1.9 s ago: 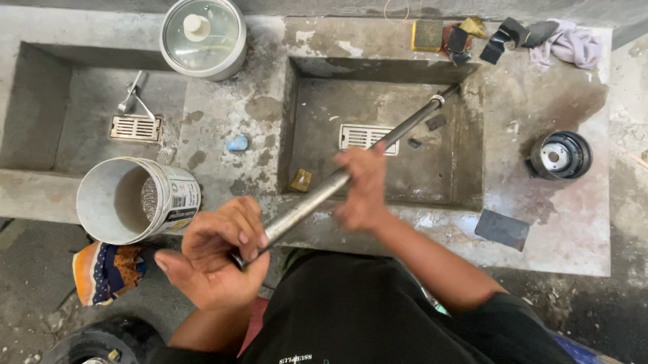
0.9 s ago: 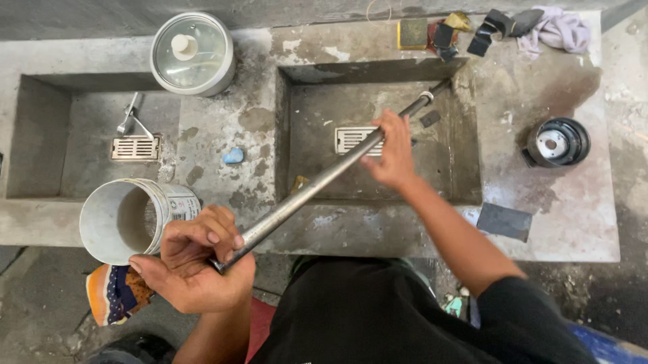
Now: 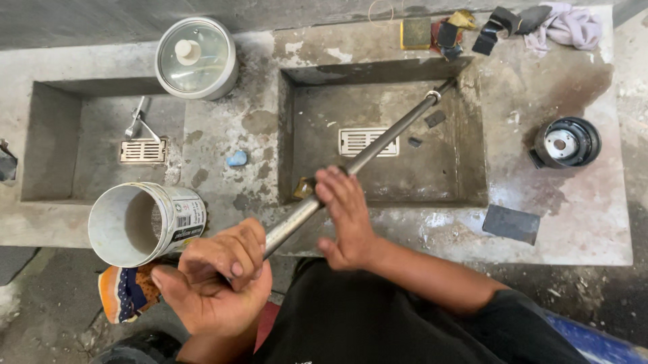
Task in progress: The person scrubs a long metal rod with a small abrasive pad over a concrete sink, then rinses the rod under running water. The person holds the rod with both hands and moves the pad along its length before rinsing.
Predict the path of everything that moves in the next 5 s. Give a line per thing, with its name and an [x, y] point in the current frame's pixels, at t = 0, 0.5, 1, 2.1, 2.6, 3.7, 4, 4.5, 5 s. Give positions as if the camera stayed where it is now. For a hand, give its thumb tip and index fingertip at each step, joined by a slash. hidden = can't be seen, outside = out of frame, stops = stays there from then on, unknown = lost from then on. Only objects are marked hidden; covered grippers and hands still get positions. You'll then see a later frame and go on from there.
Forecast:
small dark abrasive pad: [326, 187] [370, 144] [362, 160] [405, 129] [365, 150] [366, 155] [365, 159] [363, 167] [357, 172]
left hand: [151, 280]/[232, 276] [135, 262]/[211, 266] [156, 266]/[227, 264] [164, 254]/[230, 258] [163, 259]/[229, 261] [162, 265]/[228, 266] [168, 269]/[233, 270] [175, 272]/[235, 272] [177, 274]/[237, 274]
right hand: [322, 236]/[325, 186] [356, 193]/[376, 132] [359, 156]/[359, 143] [413, 140]/[409, 124] [365, 165]/[360, 149] [372, 169]/[361, 155] [369, 172]/[361, 157] [368, 177]/[357, 167] [364, 183]/[354, 168]

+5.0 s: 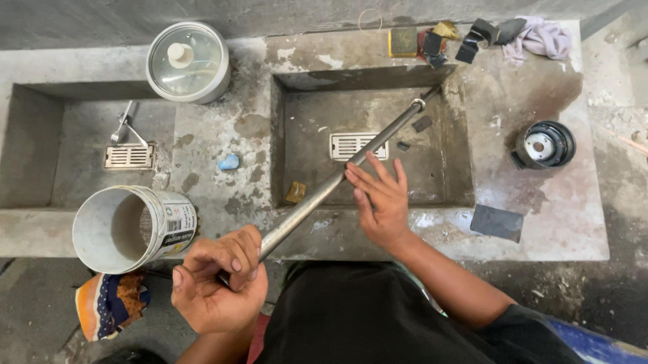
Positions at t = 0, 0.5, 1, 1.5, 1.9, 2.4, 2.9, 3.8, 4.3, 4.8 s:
small dark abrasive pad: [350, 172] [354, 168] [359, 167] [350, 175] [358, 170] [355, 173] [356, 172] [358, 167] [393, 148] [329, 189]
left hand: [175, 272]/[236, 272] [177, 274]/[237, 272] [180, 275]/[237, 274] [179, 279]/[239, 276] [179, 277]/[238, 274] [180, 280]/[238, 276] [181, 280]/[239, 274] [177, 277]/[237, 275] [186, 287]/[242, 277] [193, 289]/[246, 280]
right hand: [357, 183]/[348, 168] [359, 180]/[351, 166] [362, 179]/[352, 166] [357, 187]/[348, 172] [364, 181]/[353, 169] [363, 183]/[351, 170] [364, 182]/[352, 171] [359, 185]/[350, 169] [385, 153]/[381, 143] [340, 209]/[328, 188]

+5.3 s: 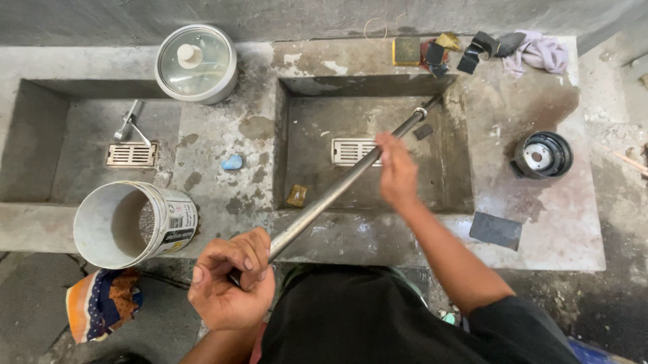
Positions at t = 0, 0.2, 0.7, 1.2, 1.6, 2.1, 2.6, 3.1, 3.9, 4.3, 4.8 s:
small dark abrasive pad: [383, 148] [319, 197] [368, 160] [409, 125] [347, 178] [350, 187] [356, 182] [360, 182] [363, 180] [358, 181] [370, 170]
left hand: [196, 270]/[244, 268] [191, 272]/[244, 272] [197, 266]/[243, 270] [201, 270]/[247, 269] [196, 275]/[246, 275] [204, 276]/[246, 273] [207, 277]/[251, 276] [216, 281]/[256, 277] [214, 279]/[253, 277] stops
right hand: [387, 149]/[379, 136] [330, 216]/[317, 195] [373, 169]/[363, 152] [409, 119]/[402, 112] [352, 195]/[340, 173] [359, 202]/[350, 181] [368, 199]/[357, 180] [372, 193]/[358, 177] [372, 193]/[360, 176] [369, 195]/[358, 178] [373, 189]/[362, 170]

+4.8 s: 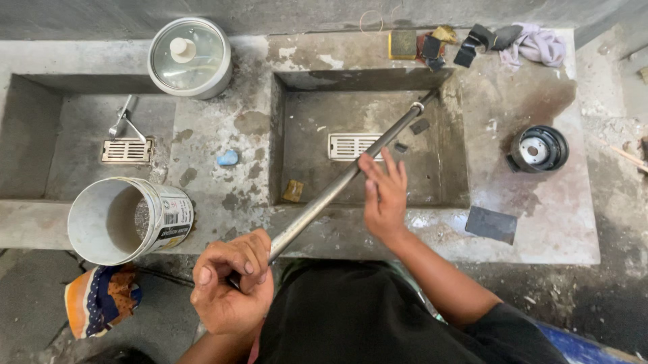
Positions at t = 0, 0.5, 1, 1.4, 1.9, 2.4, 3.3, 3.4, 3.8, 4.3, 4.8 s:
small dark abrasive pad: [364, 165] [357, 173] [357, 171] [358, 169] [354, 176] [368, 165] [360, 170] [372, 158] [364, 166] [353, 178] [370, 162]
left hand: [204, 272]/[244, 271] [205, 270]/[244, 268] [211, 269]/[248, 266] [213, 272]/[250, 269] [215, 271]/[252, 268] [213, 265]/[248, 262] [212, 267]/[249, 262] [215, 263]/[251, 262] [211, 262]/[249, 259] [218, 261]/[254, 259] [217, 260]/[252, 260]
right hand: [368, 183]/[357, 165] [367, 185]/[355, 167] [366, 185]/[355, 167] [369, 180]/[357, 165] [365, 188]/[355, 172] [373, 178]/[362, 165] [369, 177]/[358, 165] [375, 172]/[364, 159] [372, 176]/[362, 163] [366, 186]/[355, 172] [373, 175]/[362, 162]

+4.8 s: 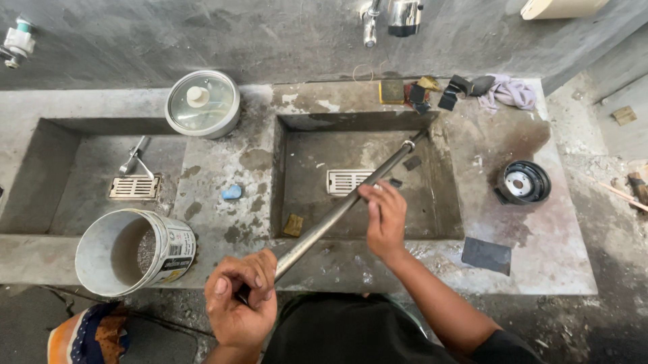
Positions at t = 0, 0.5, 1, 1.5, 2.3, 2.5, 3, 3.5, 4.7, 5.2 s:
long toothed steel rod: [331, 218] [332, 219] [331, 221] [330, 226] [326, 228] [328, 227] [328, 220] [323, 211] [330, 206] [322, 203]
small dark abrasive pad: [364, 192] [358, 200] [349, 208] [338, 222] [360, 202] [321, 239] [341, 204] [362, 181] [347, 194] [342, 188]
left hand: [219, 281]/[252, 283] [222, 285]/[256, 286] [224, 286]/[256, 286] [226, 295]/[258, 294] [226, 286]/[251, 298] [229, 286]/[256, 294] [221, 280]/[249, 285] [201, 273]/[232, 272] [144, 299]/[218, 285] [128, 284]/[198, 272]
right hand: [368, 205]/[358, 193] [364, 209]/[354, 198] [360, 222]/[348, 210] [352, 235]/[341, 222] [358, 212]/[349, 201] [333, 257]/[322, 240] [349, 214]/[338, 199] [373, 186]/[358, 175] [355, 213]/[350, 190] [351, 205]/[347, 182]

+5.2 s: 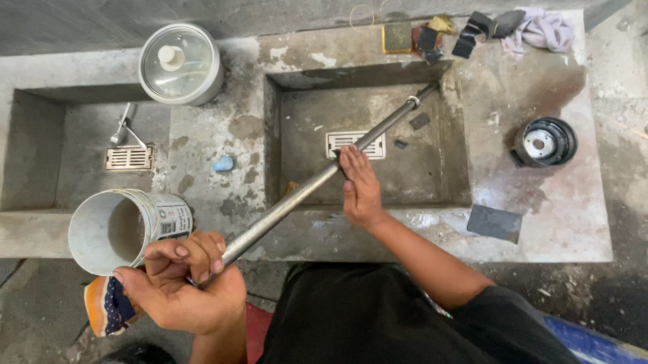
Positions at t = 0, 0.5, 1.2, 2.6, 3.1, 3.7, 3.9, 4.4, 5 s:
long toothed steel rod: [314, 182] [318, 182] [315, 191] [311, 199] [313, 195] [299, 189] [297, 183] [298, 187] [302, 190]
small dark abrasive pad: [339, 158] [377, 131] [388, 127] [372, 154] [384, 149] [371, 146] [342, 155] [342, 159] [330, 170]
left hand: [111, 280]/[183, 264] [122, 292]/[200, 268] [128, 271]/[183, 293] [61, 349]/[129, 343] [111, 333]/[125, 334] [22, 303]/[107, 291] [28, 302]/[103, 278] [32, 304]/[103, 298] [27, 320]/[122, 320]
right hand: [350, 176]/[345, 152] [379, 145]/[378, 122] [389, 129]/[382, 118] [377, 156]/[366, 150] [385, 150]/[376, 144] [373, 149]/[365, 141] [351, 163]/[343, 152] [350, 172]/[341, 158] [343, 179]/[329, 167]

